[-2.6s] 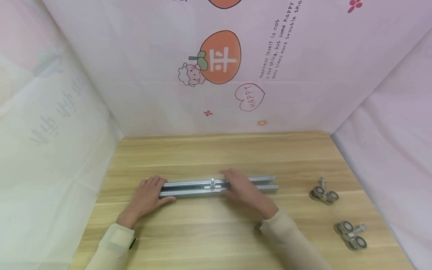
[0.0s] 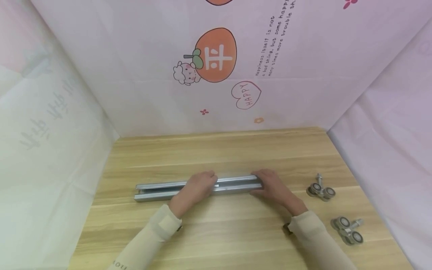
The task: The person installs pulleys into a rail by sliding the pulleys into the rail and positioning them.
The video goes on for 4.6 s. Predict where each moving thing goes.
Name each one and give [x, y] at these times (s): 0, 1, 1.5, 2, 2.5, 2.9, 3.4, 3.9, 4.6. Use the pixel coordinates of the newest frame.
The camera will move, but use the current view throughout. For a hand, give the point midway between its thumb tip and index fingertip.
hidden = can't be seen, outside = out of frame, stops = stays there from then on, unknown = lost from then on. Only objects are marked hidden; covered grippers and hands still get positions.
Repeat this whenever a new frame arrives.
metal four-wheel pulley with bolt: [213, 184] [210, 185] [208, 186] [203, 186] [197, 186] [192, 187] [187, 187] [179, 188] [168, 188]
left hand: [217, 184] [207, 188] [204, 188] [199, 189] [195, 189] [190, 190] [186, 190] [178, 190] [170, 189]

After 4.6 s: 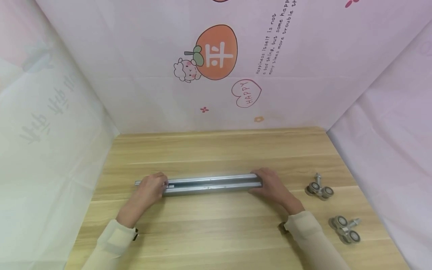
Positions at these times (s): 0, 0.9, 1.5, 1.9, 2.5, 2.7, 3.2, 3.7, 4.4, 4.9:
metal four-wheel pulley with bolt: [167, 185] [157, 186] [151, 187] [149, 186] stops
left hand: [169, 186] [160, 187] [154, 188] [152, 187] [155, 186] [156, 180] [149, 185] [153, 186] [157, 188] [157, 189]
right hand: [254, 182] [254, 182] [254, 183] [253, 183] [253, 183] [253, 183] [260, 178] [295, 162] [323, 166] [318, 175]

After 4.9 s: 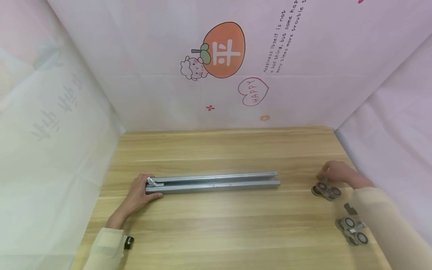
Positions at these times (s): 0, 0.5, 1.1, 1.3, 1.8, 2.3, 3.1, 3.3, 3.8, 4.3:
metal four-wheel pulley with bolt: [327, 190] [326, 190] [326, 189] [326, 188] [323, 181] [314, 170] stops
right hand: [324, 175] [324, 178] [324, 176] [323, 172] [323, 164] [323, 163] [317, 164] stops

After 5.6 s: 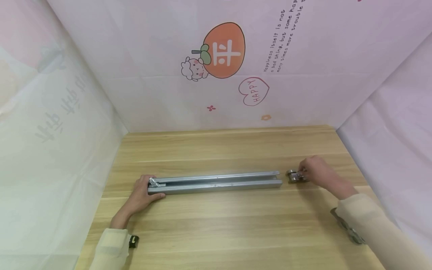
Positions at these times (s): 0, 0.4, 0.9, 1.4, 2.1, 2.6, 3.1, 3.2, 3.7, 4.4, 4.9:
metal four-wheel pulley with bolt: [297, 176] [293, 177] [290, 177] [287, 178] [286, 178] [284, 178] [280, 177] [280, 177] [277, 177] stops
right hand: [305, 174] [301, 176] [298, 176] [296, 177] [293, 177] [289, 176] [286, 177] stops

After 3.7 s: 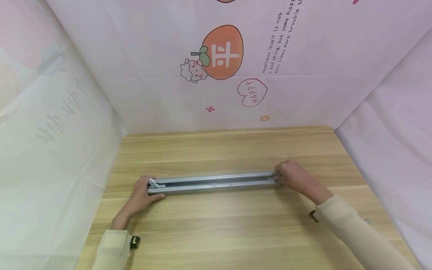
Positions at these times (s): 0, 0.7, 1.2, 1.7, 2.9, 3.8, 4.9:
metal four-wheel pulley with bolt: [276, 177] [275, 177] [275, 177] [273, 177] [261, 178] [248, 179] [229, 180]
right hand: [281, 177] [282, 178] [282, 178] [278, 176] [267, 176] [252, 178] [233, 179]

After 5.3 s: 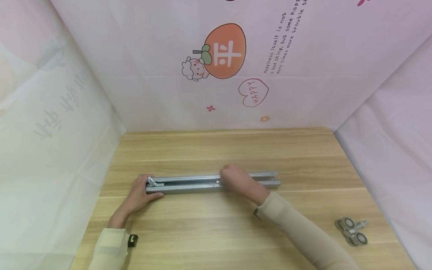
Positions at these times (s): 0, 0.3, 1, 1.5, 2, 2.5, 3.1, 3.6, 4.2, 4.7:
metal four-wheel pulley with bolt: [222, 180] [217, 180] [211, 180] stops
right hand: [228, 179] [223, 179] [218, 180] [217, 180] [214, 180] [217, 178] [243, 173] [275, 170] [308, 179] [325, 186]

